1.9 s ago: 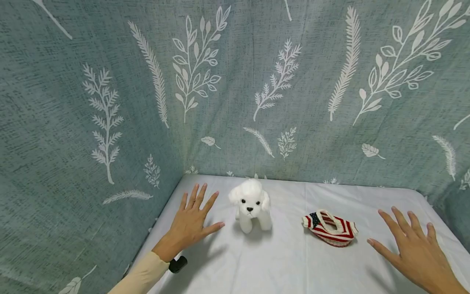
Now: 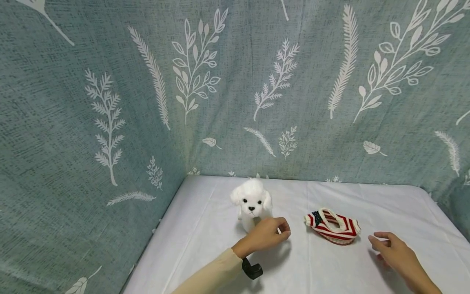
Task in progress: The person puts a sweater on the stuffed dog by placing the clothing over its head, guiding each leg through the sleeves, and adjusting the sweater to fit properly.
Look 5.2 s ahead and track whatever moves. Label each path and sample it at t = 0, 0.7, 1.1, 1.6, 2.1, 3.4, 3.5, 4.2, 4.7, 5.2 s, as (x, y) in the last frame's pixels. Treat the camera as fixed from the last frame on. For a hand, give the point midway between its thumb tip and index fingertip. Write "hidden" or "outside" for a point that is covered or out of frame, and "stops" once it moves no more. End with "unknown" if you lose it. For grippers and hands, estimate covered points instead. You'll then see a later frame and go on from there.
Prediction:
stars-and-stripes knit sweater: (333, 226) (333, 226) (333, 226) (335, 227) (336, 229) (334, 230) (335, 229) (333, 222) (331, 213) (319, 206)
left hand: (283, 232) (298, 217) (309, 213) (319, 213) (317, 222) (318, 222) (317, 221) (313, 216) (311, 209) (301, 202)
right hand: (364, 234) (354, 227) (349, 224) (339, 221) (333, 226) (331, 227) (330, 226) (330, 219) (328, 211) (318, 205)

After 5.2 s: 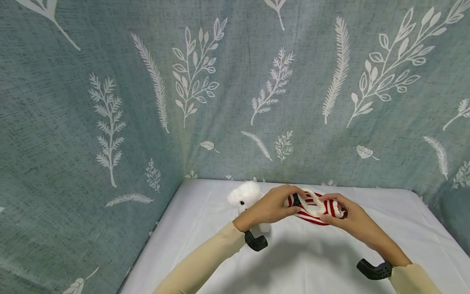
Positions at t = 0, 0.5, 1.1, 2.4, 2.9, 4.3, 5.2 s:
stars-and-stripes knit sweater: (314, 207) (300, 202) (279, 194) (247, 187) (245, 189) (244, 192) (248, 194)
left hand: (296, 203) (282, 198) (262, 192) (232, 183) (228, 180) (228, 186) (228, 186)
right hand: (313, 206) (299, 202) (279, 195) (249, 186) (247, 181) (247, 181) (255, 186)

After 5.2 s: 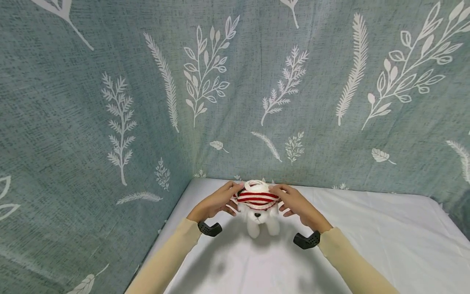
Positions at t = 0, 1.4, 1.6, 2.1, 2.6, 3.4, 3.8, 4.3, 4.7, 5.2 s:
stars-and-stripes knit sweater: (257, 196) (262, 207) (261, 210) (262, 209) (262, 211) (261, 208) (263, 211) stops
left hand: (237, 187) (244, 196) (243, 200) (244, 199) (248, 202) (251, 208) (248, 196) (248, 192) (250, 194) (245, 197)
right hand: (264, 188) (267, 197) (266, 200) (268, 198) (265, 201) (264, 201) (267, 195) stops

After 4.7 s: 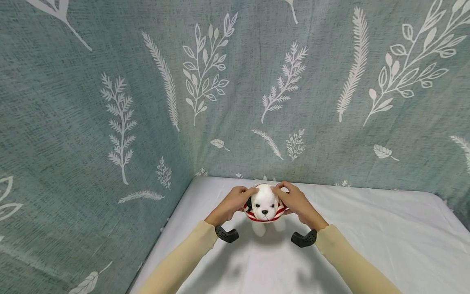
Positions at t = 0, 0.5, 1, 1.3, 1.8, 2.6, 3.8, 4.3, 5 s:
white stuffed dog: (266, 209) (267, 211) (267, 212) (268, 216) (269, 216) (268, 219) (271, 225) (277, 228) (277, 223)
stars-and-stripes knit sweater: (264, 210) (264, 212) (265, 213) (265, 217) (266, 217) (266, 220) (267, 221) (272, 223) (271, 216)
left hand: (251, 192) (246, 195) (251, 195) (249, 198) (248, 199) (255, 193) (258, 202) (264, 205) (267, 194)
right hand: (266, 189) (266, 190) (265, 193) (267, 195) (268, 196) (264, 197) (263, 198) (266, 197) (272, 188)

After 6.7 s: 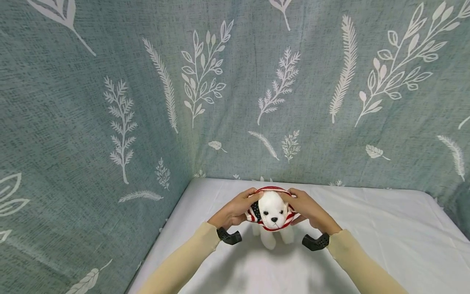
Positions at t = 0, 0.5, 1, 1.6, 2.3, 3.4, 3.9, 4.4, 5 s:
left hand: (257, 195) (255, 197) (261, 193) (262, 198) (262, 199) (272, 202) (274, 203) (266, 195) (265, 203)
right hand: (274, 197) (277, 201) (277, 199) (274, 199) (267, 197) (274, 186) (275, 193) (274, 200) (280, 203)

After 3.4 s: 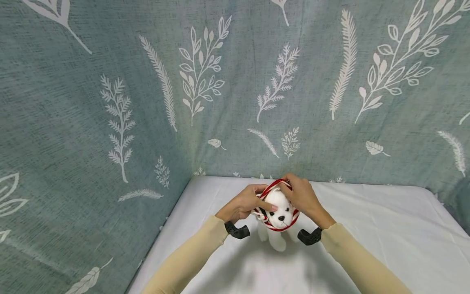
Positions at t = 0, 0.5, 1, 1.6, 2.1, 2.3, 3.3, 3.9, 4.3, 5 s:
white stuffed dog: (278, 217) (281, 221) (278, 220) (279, 220) (282, 214) (281, 213) (290, 216) stops
stars-and-stripes knit sweater: (275, 208) (278, 213) (275, 212) (275, 213) (277, 206) (277, 207) (285, 207) stops
right hand: (273, 183) (275, 191) (274, 197) (280, 201) (284, 193) (283, 194) (291, 199) (288, 196) (292, 192) (287, 191)

